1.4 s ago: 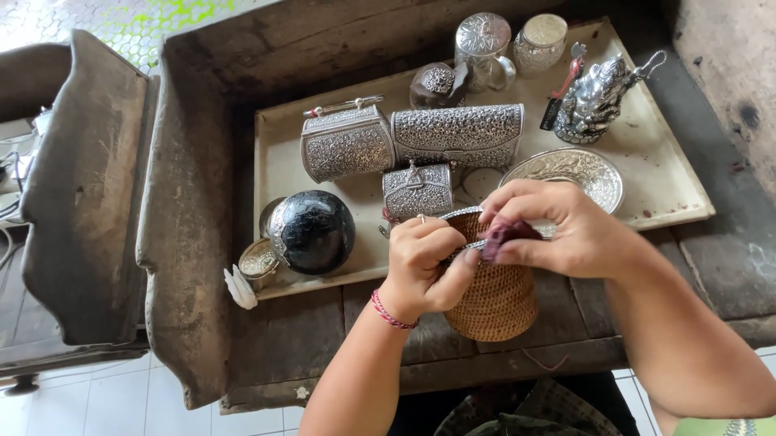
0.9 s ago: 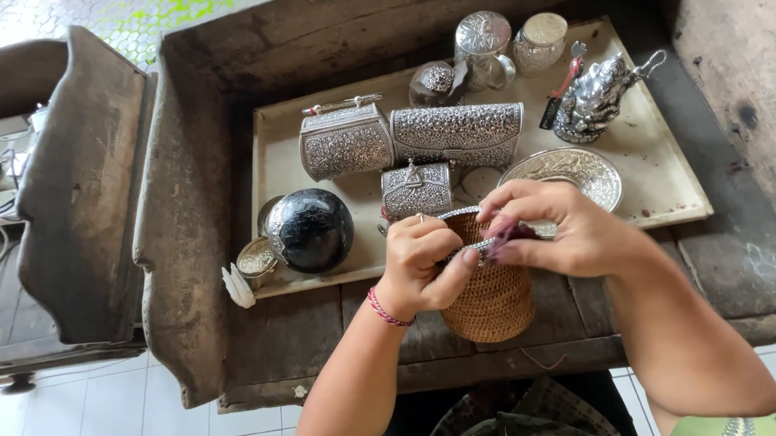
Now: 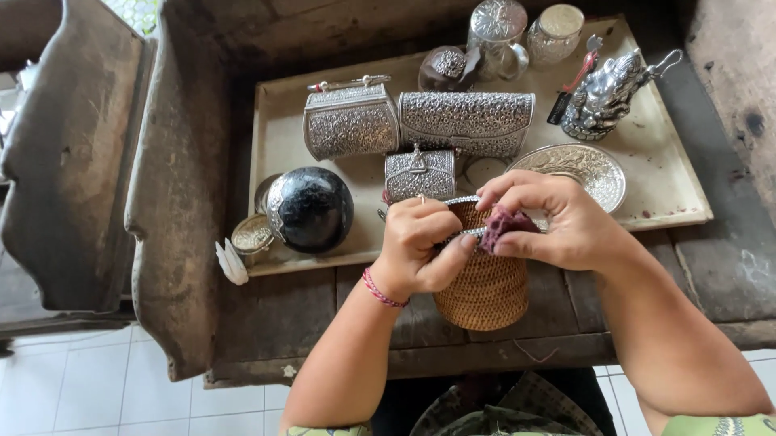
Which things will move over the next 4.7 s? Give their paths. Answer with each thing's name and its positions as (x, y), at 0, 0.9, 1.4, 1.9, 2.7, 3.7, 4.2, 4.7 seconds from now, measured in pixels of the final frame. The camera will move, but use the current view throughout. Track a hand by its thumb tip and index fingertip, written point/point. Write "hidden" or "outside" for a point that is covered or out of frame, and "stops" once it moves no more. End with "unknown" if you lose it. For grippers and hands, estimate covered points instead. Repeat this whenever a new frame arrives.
woven rattan basket with silver rim: (480, 269) (474, 273) (480, 272) (479, 279) (476, 283) (479, 287) (480, 282) (485, 286)
maroon polishing cloth: (506, 226) (520, 218) (512, 214) (514, 224) (527, 236) (538, 244) stops
left hand: (473, 236)/(450, 250) (467, 237)/(450, 251) (466, 225)/(459, 245) (472, 238)/(444, 257) (472, 258)/(451, 264) (486, 267)/(458, 269) (480, 260)/(449, 264) (487, 270)/(472, 266)
right hand: (493, 248)/(491, 234) (514, 236)/(501, 225) (501, 233)/(500, 222) (502, 246)/(506, 234) (522, 255)/(502, 248) (529, 266)/(505, 252) (529, 257)/(502, 242) (523, 262)/(510, 254)

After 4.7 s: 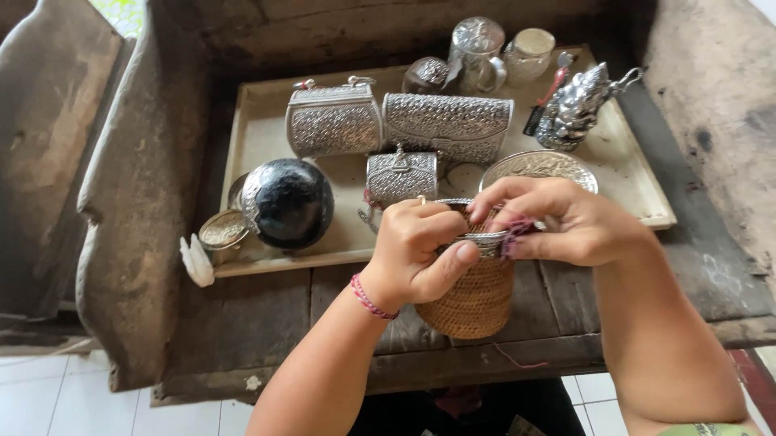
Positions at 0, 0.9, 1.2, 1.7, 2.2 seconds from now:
woven rattan basket with silver rim: (467, 274) (471, 277) (473, 278) (477, 299) (465, 298)
maroon polishing cloth: (517, 231) (516, 236) (496, 224) (499, 241) (488, 245)
left hand: (470, 252)/(454, 254) (469, 251)/(453, 254) (464, 229)/(452, 257) (471, 260)/(453, 286) (464, 247)/(448, 282)
right hand: (505, 251)/(492, 244) (501, 253)/(489, 254) (489, 241)/(489, 244) (480, 263)/(489, 253) (470, 269)/(485, 262)

